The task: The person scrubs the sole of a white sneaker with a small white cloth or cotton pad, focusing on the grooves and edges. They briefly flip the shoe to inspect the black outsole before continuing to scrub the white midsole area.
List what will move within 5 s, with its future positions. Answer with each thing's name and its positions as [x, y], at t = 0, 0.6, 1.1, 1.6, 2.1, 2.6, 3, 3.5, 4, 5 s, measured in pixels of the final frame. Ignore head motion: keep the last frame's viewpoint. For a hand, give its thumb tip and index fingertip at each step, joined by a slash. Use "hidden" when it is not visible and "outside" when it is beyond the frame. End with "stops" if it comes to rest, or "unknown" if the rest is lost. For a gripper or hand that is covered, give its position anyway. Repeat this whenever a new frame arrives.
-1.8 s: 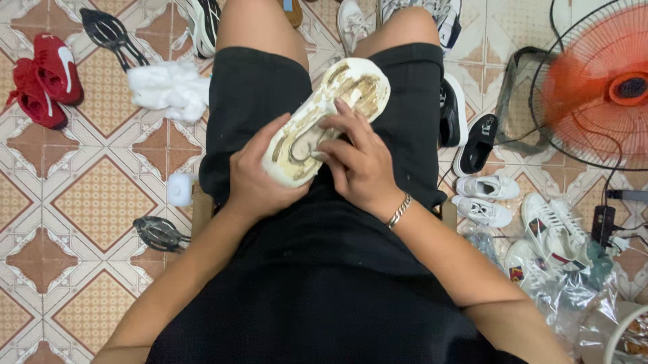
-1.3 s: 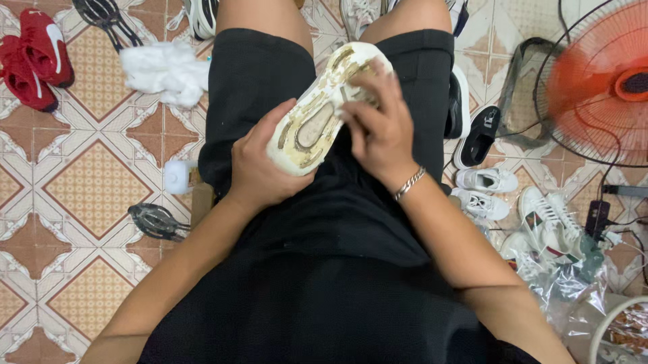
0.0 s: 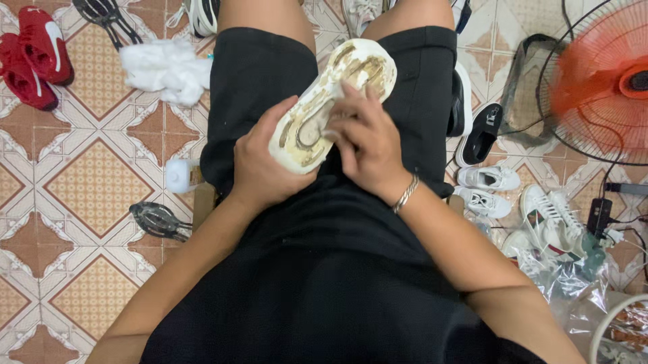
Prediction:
small white cotton pad: [328, 133] [335, 123] [345, 115] [318, 158] [373, 97] [348, 105] [322, 113] [291, 140] [300, 130] [312, 106]
left hand: [320, 158]/[294, 97] [319, 161]/[295, 99] [320, 162]/[298, 102] [325, 158]/[296, 98] [334, 181]/[306, 105] [336, 177]/[308, 108] [325, 170]/[303, 99] stops
right hand: [336, 134]/[334, 137] [344, 125]/[338, 127] [347, 113]/[351, 115] [328, 157]/[325, 157] [377, 95]/[379, 95] [355, 106]/[354, 104] [330, 113]/[329, 107] [309, 138]/[302, 134] [315, 129]/[308, 122] [319, 110]/[318, 106]

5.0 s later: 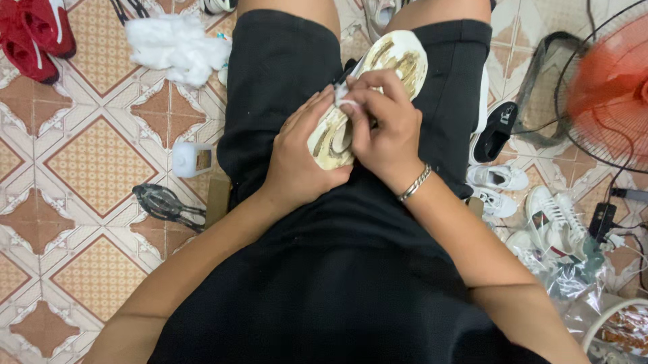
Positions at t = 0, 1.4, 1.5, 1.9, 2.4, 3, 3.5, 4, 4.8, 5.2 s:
white sneaker with stained sole: [364, 96] [367, 93] [368, 95] [366, 94] [369, 93] [370, 94] [368, 99] [370, 99] [381, 117] [387, 118]
small white cotton pad: [342, 97] [337, 122] [335, 122] [333, 127] [344, 119] [331, 129] [356, 106] [364, 91] [498, 95] [461, 94]
left hand: [348, 164]/[331, 94] [352, 162]/[333, 92] [348, 163]/[333, 91] [351, 161]/[333, 90] [347, 164]/[334, 90] [355, 161]/[334, 89] [348, 169]/[334, 94] [349, 168]/[337, 97] [355, 183]/[343, 110] [351, 146]/[349, 136]
right hand: [348, 102]/[349, 98] [350, 126]/[342, 116] [350, 126]/[340, 118] [350, 132]/[341, 121] [354, 119]/[348, 110] [346, 131]/[340, 124] [362, 101]/[359, 103] [366, 87]/[366, 87] [512, 103]/[496, 88] [471, 97]/[460, 92]

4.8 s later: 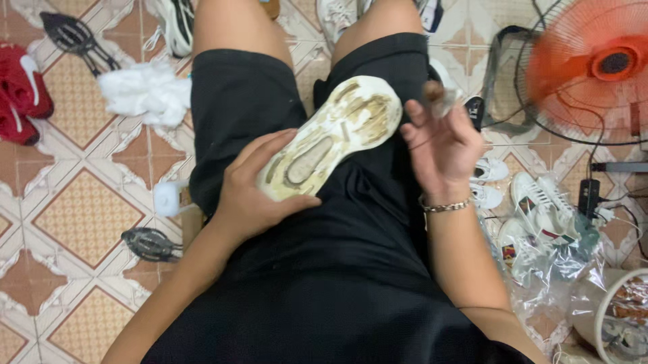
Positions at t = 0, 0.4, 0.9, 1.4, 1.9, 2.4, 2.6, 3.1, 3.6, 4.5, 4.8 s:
white sneaker with stained sole: [330, 134] [342, 134] [343, 136] [338, 139] [341, 137] [338, 138] [338, 141] [337, 139] [338, 138] [334, 141] [332, 139]
small white cotton pad: [446, 98] [414, 101] [403, 106] [402, 107] [400, 106] [398, 106] [399, 107] [399, 106] [399, 104] [398, 106] [394, 105]
left hand: [316, 199]/[293, 133] [306, 166]/[304, 156] [312, 156]/[307, 148] [301, 174]/[291, 155] [291, 163]/[292, 156] [283, 172]/[290, 160] [282, 170]/[283, 161] [288, 167]/[291, 160] [289, 150]/[284, 149] [294, 163]/[293, 159] [288, 154]/[288, 147]
right hand: [459, 104]/[443, 91] [423, 103]/[412, 99] [410, 104]/[404, 100] [407, 103]/[403, 100] [406, 101]/[401, 98] [403, 101]/[399, 98] [404, 101]/[400, 100] [404, 101]/[399, 99] [403, 99]/[399, 98] [401, 102]/[397, 101] [398, 102]/[394, 101]

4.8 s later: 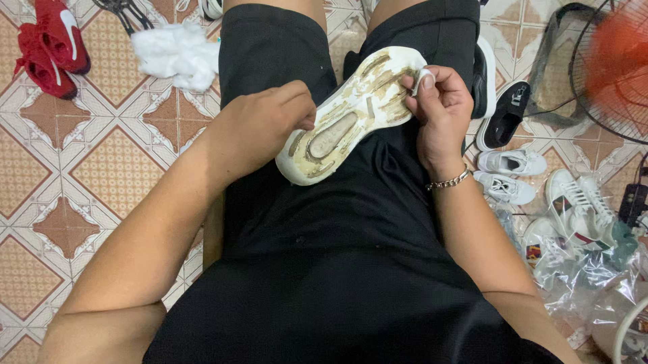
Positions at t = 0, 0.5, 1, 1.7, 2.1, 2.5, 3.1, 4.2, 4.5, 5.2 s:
white sneaker with stained sole: [352, 111] [354, 116] [355, 113] [357, 113] [364, 125] [361, 117] [359, 113] [362, 104] stops
small white cotton pad: [422, 79] [425, 81] [424, 79] [426, 80] [461, 79] [450, 70] [427, 69] [423, 92] [393, 110] [396, 108]
left hand: [305, 123]/[306, 116] [322, 119]/[319, 111] [326, 114]/[326, 114] [329, 149]/[311, 101] [319, 153]/[324, 118] [324, 130]/[324, 108] [318, 135]/[327, 105] [342, 184]/[324, 110] [338, 161]/[334, 108] [335, 164]/[339, 112]
right hand: [427, 75]/[422, 74] [430, 77]/[425, 77] [430, 75]/[424, 75] [431, 76]/[424, 75] [462, 83]/[462, 80] [449, 83]/[453, 72] [425, 80]/[432, 65] [424, 96]/[431, 87] [398, 114]/[401, 116] [403, 106]/[406, 108]

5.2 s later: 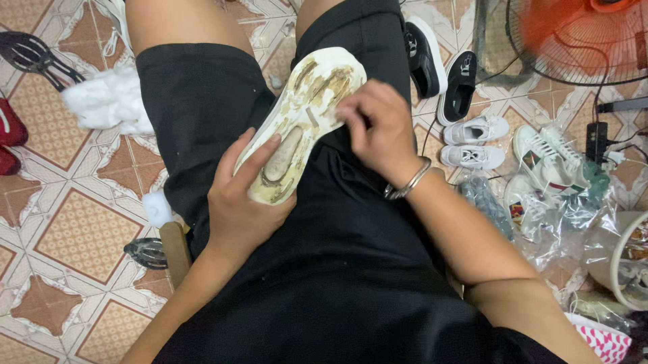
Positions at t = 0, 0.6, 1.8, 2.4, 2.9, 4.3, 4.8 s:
small white cotton pad: [338, 114] [324, 115] [338, 107] [331, 113] [347, 98] [329, 124] [340, 116]
right hand: [345, 110]/[347, 112] [332, 113]/[335, 115] [346, 104]/[342, 107] [338, 110]/[335, 112] [350, 96]/[352, 99] [337, 122]/[338, 123] [346, 112]/[345, 116]

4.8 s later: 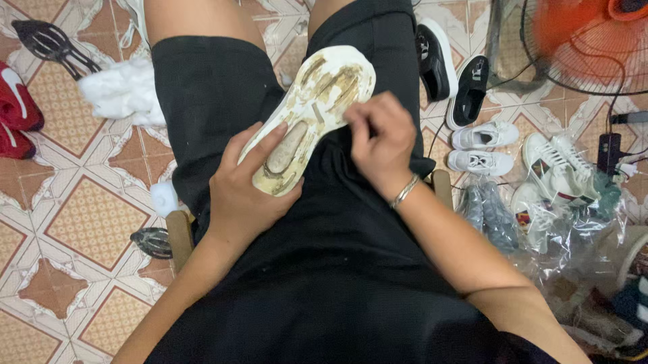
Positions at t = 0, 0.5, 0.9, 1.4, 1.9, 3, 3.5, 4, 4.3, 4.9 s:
white sneaker with stained sole: [307, 115] [308, 121] [307, 117] [308, 118] [308, 118] [313, 119] [338, 220] [381, 293] hidden hidden
small white cotton pad: [347, 114] [370, 107] [352, 121] [365, 107] [338, 121] [403, 86] [509, 68] hidden hidden hidden
black outsole piece: [54, 47] [54, 47] [54, 47] [54, 47] [54, 47] [54, 47] [54, 47] [54, 47] [54, 47] [121, 66]
left hand: [299, 179]/[285, 125] [299, 183]/[283, 128] [300, 179]/[283, 126] [301, 179]/[285, 126] [302, 179]/[286, 125] [303, 181]/[256, 111] [277, 279]/[283, 198] [193, 116]/[196, 99] [221, 93]/[215, 81] [165, 113]/[145, 119]
right hand: [354, 110]/[352, 114] [376, 103]/[376, 104] [357, 116]/[358, 119] [368, 104]/[370, 107] [347, 120]/[347, 122] [407, 86]/[410, 91] [515, 60]/[526, 63] [522, 200]/[520, 199] [533, 220]/[531, 217] [540, 223]/[540, 216]

